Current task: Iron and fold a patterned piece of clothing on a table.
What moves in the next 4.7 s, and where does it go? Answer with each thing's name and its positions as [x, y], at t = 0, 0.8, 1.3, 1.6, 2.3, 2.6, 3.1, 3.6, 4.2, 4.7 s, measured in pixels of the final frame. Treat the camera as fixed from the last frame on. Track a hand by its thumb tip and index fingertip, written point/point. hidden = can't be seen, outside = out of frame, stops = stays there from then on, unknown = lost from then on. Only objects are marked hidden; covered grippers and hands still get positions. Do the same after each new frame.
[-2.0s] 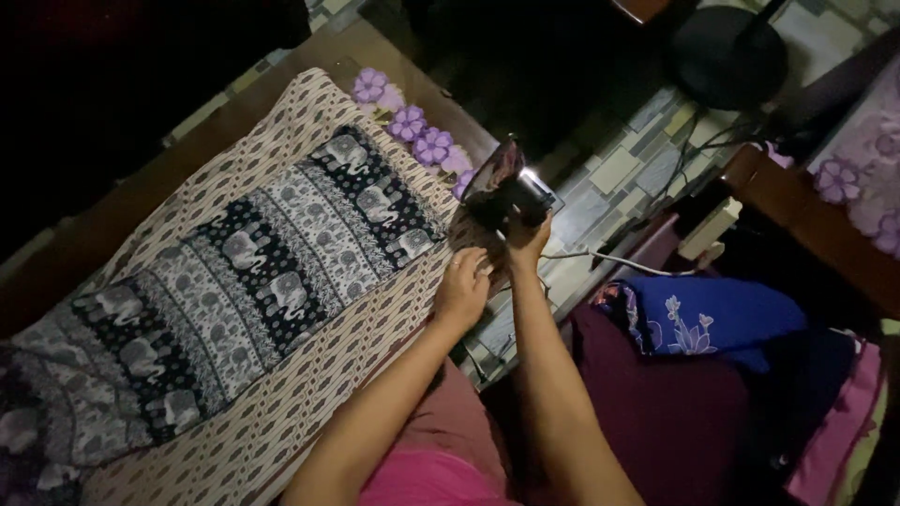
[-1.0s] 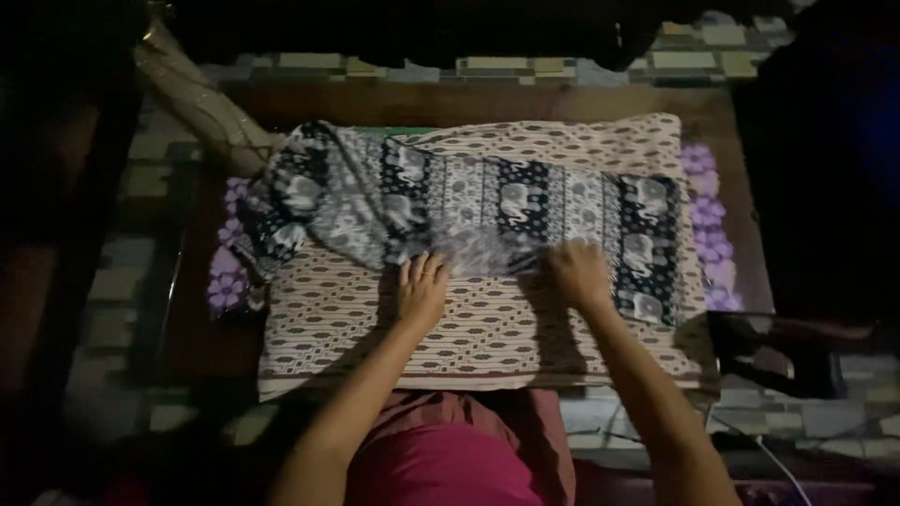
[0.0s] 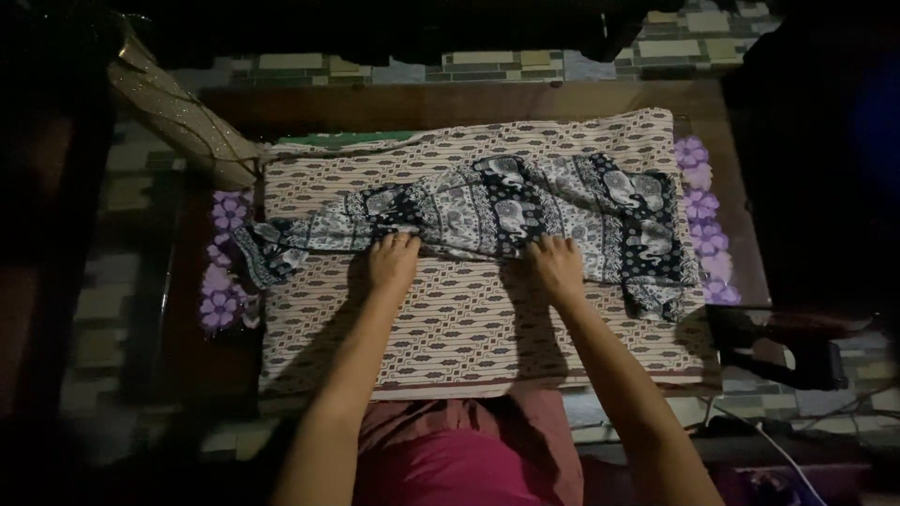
black and white elephant-print pants: [471, 218] [491, 275] [494, 270] [494, 271] [486, 250] [494, 247] [483, 253] [474, 233] stops
left hand: [412, 248]/[414, 240] [351, 227]/[319, 202] [311, 255]/[303, 247] [316, 253]/[304, 240] [295, 218]/[265, 206] [311, 229]/[281, 225] [289, 243]/[270, 247] [428, 271]/[415, 246] [547, 319]/[556, 292] [685, 363]/[699, 335]
right hand: [545, 263]/[534, 241] [545, 222]/[526, 203] [615, 185]/[628, 179] [506, 238]/[487, 206] [496, 185]/[496, 160] [414, 297]/[418, 252] [391, 316]/[387, 300] [485, 274]/[493, 243] [589, 300]/[605, 279] [720, 356]/[755, 365]

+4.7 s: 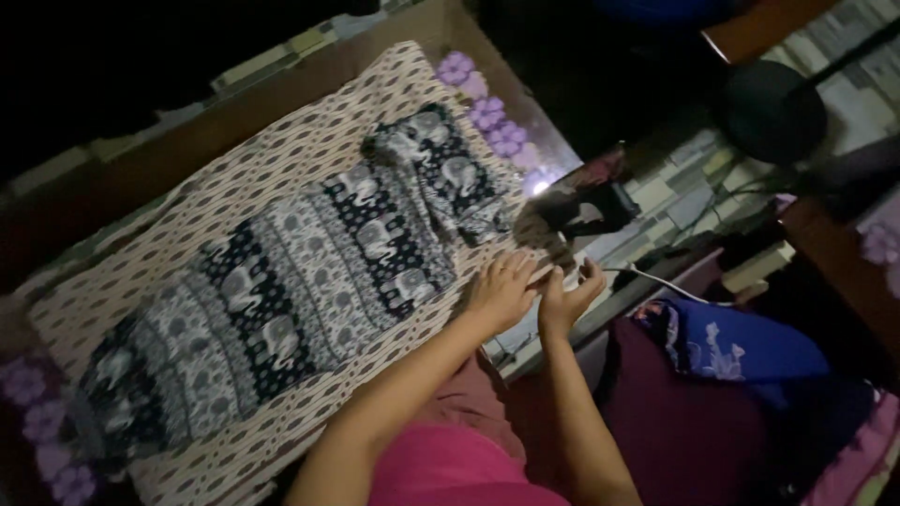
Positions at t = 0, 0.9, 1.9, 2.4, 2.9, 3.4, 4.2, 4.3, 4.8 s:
black clothes iron: [579, 204] [573, 194] [374, 263] [355, 214] [315, 243] [319, 249] [312, 279] [328, 302] [319, 358]
left hand: [532, 292]/[532, 261] [583, 273]/[565, 237] [386, 292]/[376, 264] [355, 281]/[347, 265] [327, 310]/[312, 298] [326, 326]/[305, 311] [301, 365]/[293, 351] [288, 374]/[284, 364] [242, 396]/[229, 387]
right hand: [557, 267]/[585, 258] [582, 219]/[595, 211] [376, 268]/[390, 245] [347, 194]/[372, 182] [310, 226]/[332, 214] [312, 229]/[335, 215] [307, 262]/[315, 247] [323, 286]/[331, 266] [329, 346]/[320, 328]

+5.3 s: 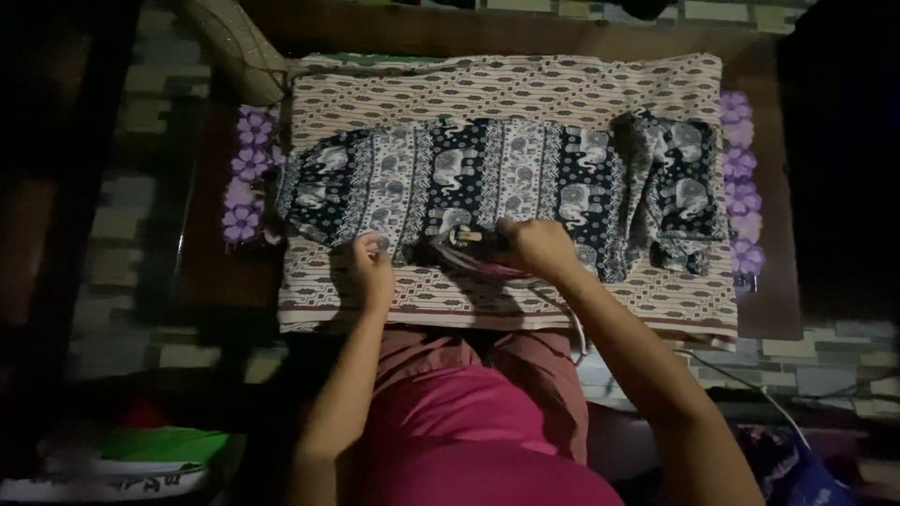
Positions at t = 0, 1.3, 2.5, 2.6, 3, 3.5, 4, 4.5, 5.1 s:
black and white elephant-print pants: [495, 183] [495, 183] [495, 183] [495, 183] [495, 183] [498, 215] [506, 205] [501, 218] [514, 213]
black clothes iron: [485, 249] [312, 237] [373, 200] [322, 206] [339, 199] [434, 154] [314, 164] [458, 140] [320, 152]
left hand: [385, 245]/[376, 235] [244, 264]/[249, 254] [297, 229]/[285, 216] [296, 232]/[280, 221] [291, 218]/[273, 207] [295, 180]/[279, 172] [276, 174]/[272, 177] [292, 173]/[275, 174] [283, 184]/[281, 182]
right hand: [495, 252]/[507, 235] [347, 243]/[347, 215] [396, 211]/[405, 182] [356, 214]/[363, 184] [377, 208]/[377, 180] [459, 172]/[470, 143] [342, 180]/[355, 153] [484, 157]/[486, 125] [343, 164]/[358, 139]

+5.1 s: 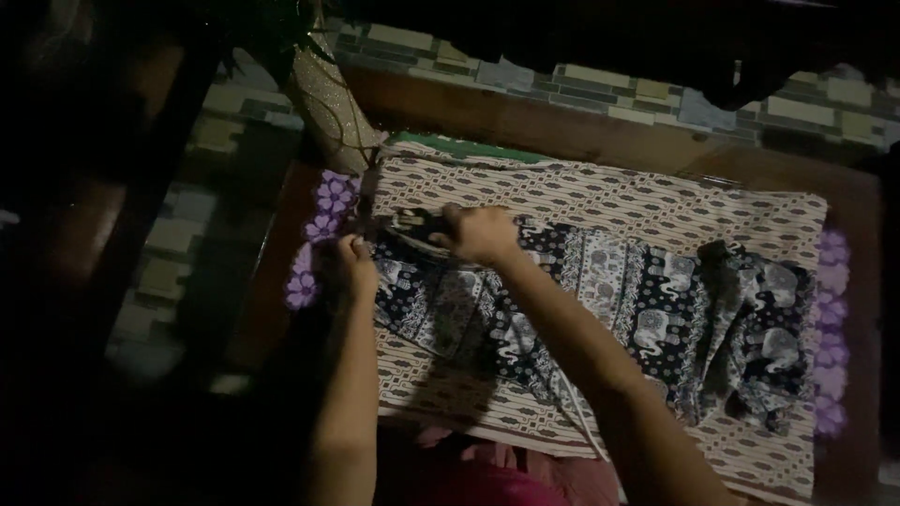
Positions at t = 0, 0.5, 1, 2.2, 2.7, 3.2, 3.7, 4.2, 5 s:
black and white elephant-print pants: [588, 302] [583, 277] [583, 277] [583, 277] [583, 277] [583, 277] [610, 269] [590, 269] [581, 286]
black clothes iron: [419, 235] [540, 243] [658, 292] [899, 442] [886, 437] [895, 429] stops
left hand: [358, 235]/[355, 231] [415, 243]/[393, 226] [567, 319]/[560, 300] [824, 491]/[861, 475] [802, 456]/[828, 438] [768, 419]/[799, 402] [523, 264]/[533, 241] [449, 247]/[447, 222] [440, 248]/[442, 242]
right hand: [432, 241]/[448, 214] [537, 244]/[559, 232] [663, 277]/[683, 286] [889, 467]/outside outside [787, 432]/[815, 432] [582, 266]/[583, 250] [516, 201]/[516, 179] [497, 266]/[493, 254]

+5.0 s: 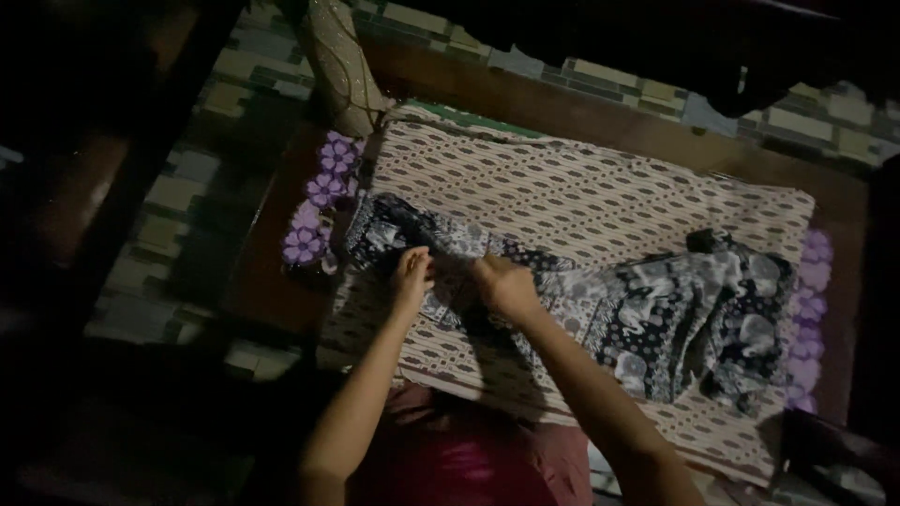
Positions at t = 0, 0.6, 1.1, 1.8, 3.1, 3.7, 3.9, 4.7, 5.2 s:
black and white elephant-print pants: [562, 302] [567, 325] [570, 324] [562, 292] [558, 311] [564, 301] [561, 303] [585, 284] [579, 343]
left hand: [424, 253]/[427, 246] [416, 267]/[398, 271] [374, 304]/[352, 293] [367, 310]/[376, 300] [353, 292]/[311, 272] [368, 251]/[360, 245] [367, 258]/[365, 253] [371, 227]/[356, 203] [372, 226]/[348, 185]
right hand: [479, 276]/[475, 264] [472, 360]/[468, 345] [518, 331]/[534, 315] [519, 338]/[518, 305] [552, 376]/[555, 357] [546, 375]/[561, 365] [539, 376]/[542, 367] [699, 316]/[715, 346] [761, 339]/[782, 385]

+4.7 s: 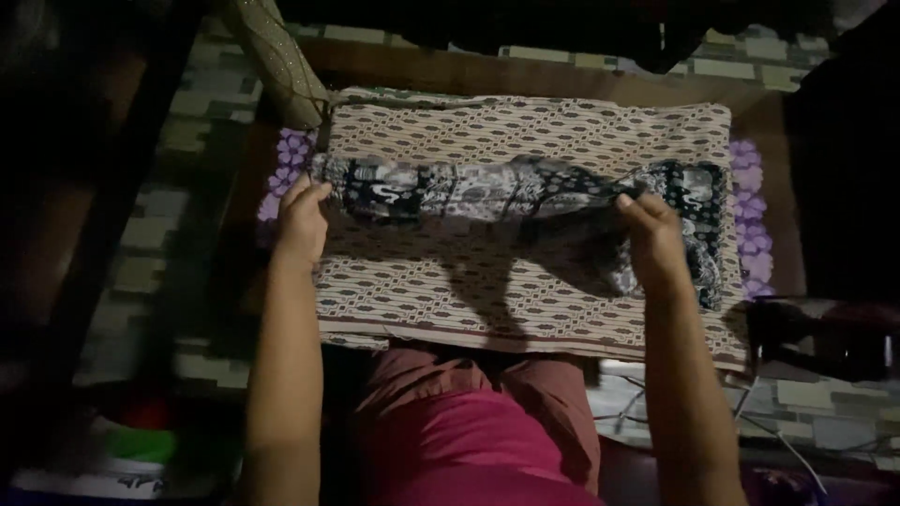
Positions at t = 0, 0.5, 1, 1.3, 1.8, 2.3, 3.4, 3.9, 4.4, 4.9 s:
black and white elephant-print pants: [523, 200] [517, 231] [512, 232] [549, 246] [560, 251] [519, 262] [519, 242] [495, 219] [490, 147] [489, 166]
left hand: [325, 183]/[310, 170] [317, 154]/[290, 121] [340, 180]/[270, 134] [460, 245]/[469, 208] [444, 220]/[445, 204] [405, 177]/[404, 156] [395, 114]/[382, 96] [398, 86]/[380, 68] [398, 64]/[377, 47] [379, 78]/[361, 62]
right hand: [618, 199]/[637, 222] [657, 187]/[679, 219] [536, 210]/[542, 201] [467, 237]/[467, 220] [476, 264]/[488, 252] [503, 319]/[518, 302] [579, 272]/[564, 275] [572, 228]/[570, 225] [590, 200]/[594, 173] [616, 163]/[624, 144]

